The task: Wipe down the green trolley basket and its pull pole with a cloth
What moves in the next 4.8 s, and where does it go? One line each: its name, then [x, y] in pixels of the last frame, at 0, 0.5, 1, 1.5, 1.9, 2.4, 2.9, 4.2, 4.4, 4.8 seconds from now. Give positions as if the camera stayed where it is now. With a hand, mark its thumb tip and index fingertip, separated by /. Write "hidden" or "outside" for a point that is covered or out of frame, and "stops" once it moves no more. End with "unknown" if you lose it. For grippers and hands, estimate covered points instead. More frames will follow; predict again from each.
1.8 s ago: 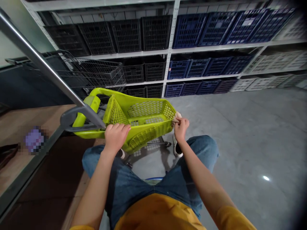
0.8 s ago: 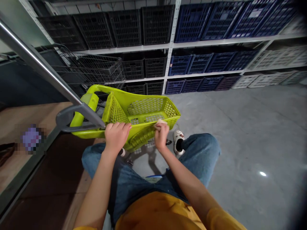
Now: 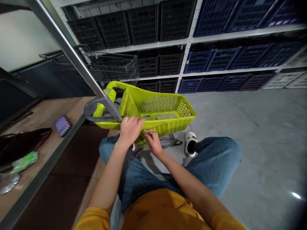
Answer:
small beige cloth: [146, 133] [173, 126] [147, 140] [163, 131] [148, 134] [186, 122] [188, 117] [153, 121] [165, 119] [176, 118]
right hand: [147, 138]/[143, 135] [173, 130]/[171, 126] [150, 142]/[146, 140] [161, 135]/[159, 132] [150, 138]/[147, 136] [185, 125]/[186, 121] [190, 121]/[190, 116] [157, 125]/[155, 121] [170, 125]/[167, 120] [177, 123]/[174, 118]

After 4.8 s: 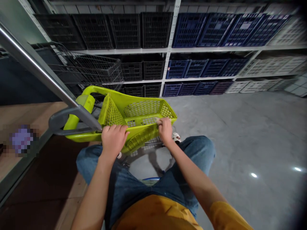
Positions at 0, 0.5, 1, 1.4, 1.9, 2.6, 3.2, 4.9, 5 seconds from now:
green shopping trolley: [127, 118] [128, 118] [128, 118] [128, 118] [129, 119] [128, 118] [129, 113] [129, 110] [129, 110]
small beige cloth: [159, 121] [165, 120] [138, 125] [171, 118] [135, 141] [174, 125] [147, 127] [165, 126] [167, 119]
left hand: [128, 132]/[127, 128] [128, 132]/[127, 128] [128, 133]/[127, 128] [129, 133]/[127, 129] [128, 133]/[127, 129] [129, 132]/[128, 128] [127, 125]/[127, 121] [138, 122]/[140, 115] [139, 121]/[140, 116]
right hand: [161, 126]/[158, 122] [167, 125]/[164, 120] [142, 132]/[138, 126] [173, 124]/[170, 118] [140, 144]/[136, 142] [173, 126]/[174, 124] [151, 130]/[148, 127] [166, 126]/[166, 125] [168, 122]/[169, 119]

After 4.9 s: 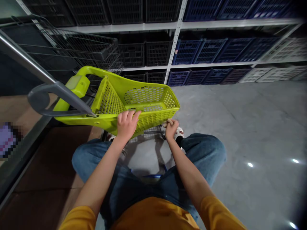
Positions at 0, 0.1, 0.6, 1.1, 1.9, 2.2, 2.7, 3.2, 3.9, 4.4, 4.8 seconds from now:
green shopping trolley: [127, 106] [127, 105] [127, 107] [125, 112] stops
small beige cloth: [168, 123] [172, 115] [166, 123] [160, 127] [154, 136] [158, 123] [150, 135] [148, 132] [159, 120] [151, 127] [174, 122]
left hand: [138, 120]/[140, 112] [138, 119]/[140, 112] [140, 119]/[139, 114] [139, 125]/[138, 120] stops
right hand: [170, 123]/[170, 121] [173, 118]/[174, 116] [167, 125]/[168, 123] [162, 131]/[161, 127] [157, 138]/[154, 136] [159, 126]/[157, 122] [154, 137]/[150, 134] [152, 136]/[147, 134] [164, 125]/[161, 120] [154, 130]/[152, 126] [175, 127]/[173, 123]

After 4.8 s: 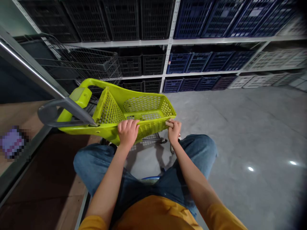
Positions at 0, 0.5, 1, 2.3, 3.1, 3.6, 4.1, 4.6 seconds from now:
small beige cloth: [169, 123] [144, 133] [163, 128] [144, 137] [145, 136] [137, 112] [142, 132] [132, 123]
left hand: [138, 126]/[138, 122] [139, 126]/[139, 122] [141, 126]/[140, 121] [112, 127]/[102, 118] [121, 122]/[119, 122] [120, 119]/[120, 115] [122, 121]/[121, 113] [120, 123]/[120, 113]
right hand: [170, 128]/[169, 124] [149, 137]/[145, 134] [163, 132]/[162, 129] [147, 139]/[143, 137] [149, 137]/[146, 135] [141, 118]/[138, 114] [144, 133]/[143, 131] [135, 126]/[132, 123]

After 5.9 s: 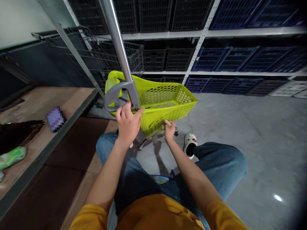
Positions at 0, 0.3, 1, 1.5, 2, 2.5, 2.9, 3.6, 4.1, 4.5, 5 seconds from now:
small beige cloth: [166, 123] [152, 128] [151, 123] [169, 111] [165, 111] [143, 123] [142, 128] [148, 138] [162, 131] [153, 134] [151, 135]
left hand: [141, 118]/[144, 109] [141, 118]/[143, 109] [140, 118]/[143, 109] [139, 119]/[142, 110] [139, 119]/[142, 110] [134, 118]/[140, 111] [133, 118]/[138, 112] [133, 119]/[139, 112] [151, 124]/[158, 117] [157, 118]/[165, 113] [156, 118]/[164, 113]
right hand: [165, 125]/[166, 124] [154, 131]/[154, 128] [153, 126]/[152, 121] [167, 114]/[169, 111] [165, 115]/[165, 109] [145, 128]/[142, 124] [142, 131]/[139, 129] [148, 141]/[144, 139] [163, 134]/[160, 131] [152, 138]/[150, 137] [151, 138]/[148, 138]

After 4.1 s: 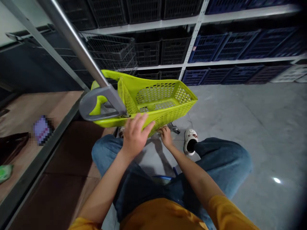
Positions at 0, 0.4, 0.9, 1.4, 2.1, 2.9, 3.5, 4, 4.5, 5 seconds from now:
green shopping trolley: [143, 104] [143, 102] [143, 102] [141, 103] [141, 106] [138, 108] [137, 113] [150, 111] [153, 108] [146, 110]
small beige cloth: [160, 130] [151, 134] [150, 135] [146, 133] [160, 123] [167, 114] [191, 118] [197, 126] [164, 137] [171, 135]
left hand: [146, 128]/[153, 120] [153, 120]/[161, 113] [152, 120]/[160, 113] [151, 120]/[157, 114] [150, 124]/[157, 116] [148, 127]/[153, 116] [143, 131]/[147, 122] [148, 123]/[150, 117] [159, 136]/[161, 132] [151, 149]/[150, 139]
right hand: [162, 134]/[158, 130] [151, 138]/[148, 138] [150, 138]/[146, 138] [146, 135]/[143, 134] [163, 128]/[160, 124] [170, 117]/[167, 112] [190, 120]/[187, 116] [196, 130]/[195, 127] [165, 147]/[163, 139] [172, 138]/[170, 135]

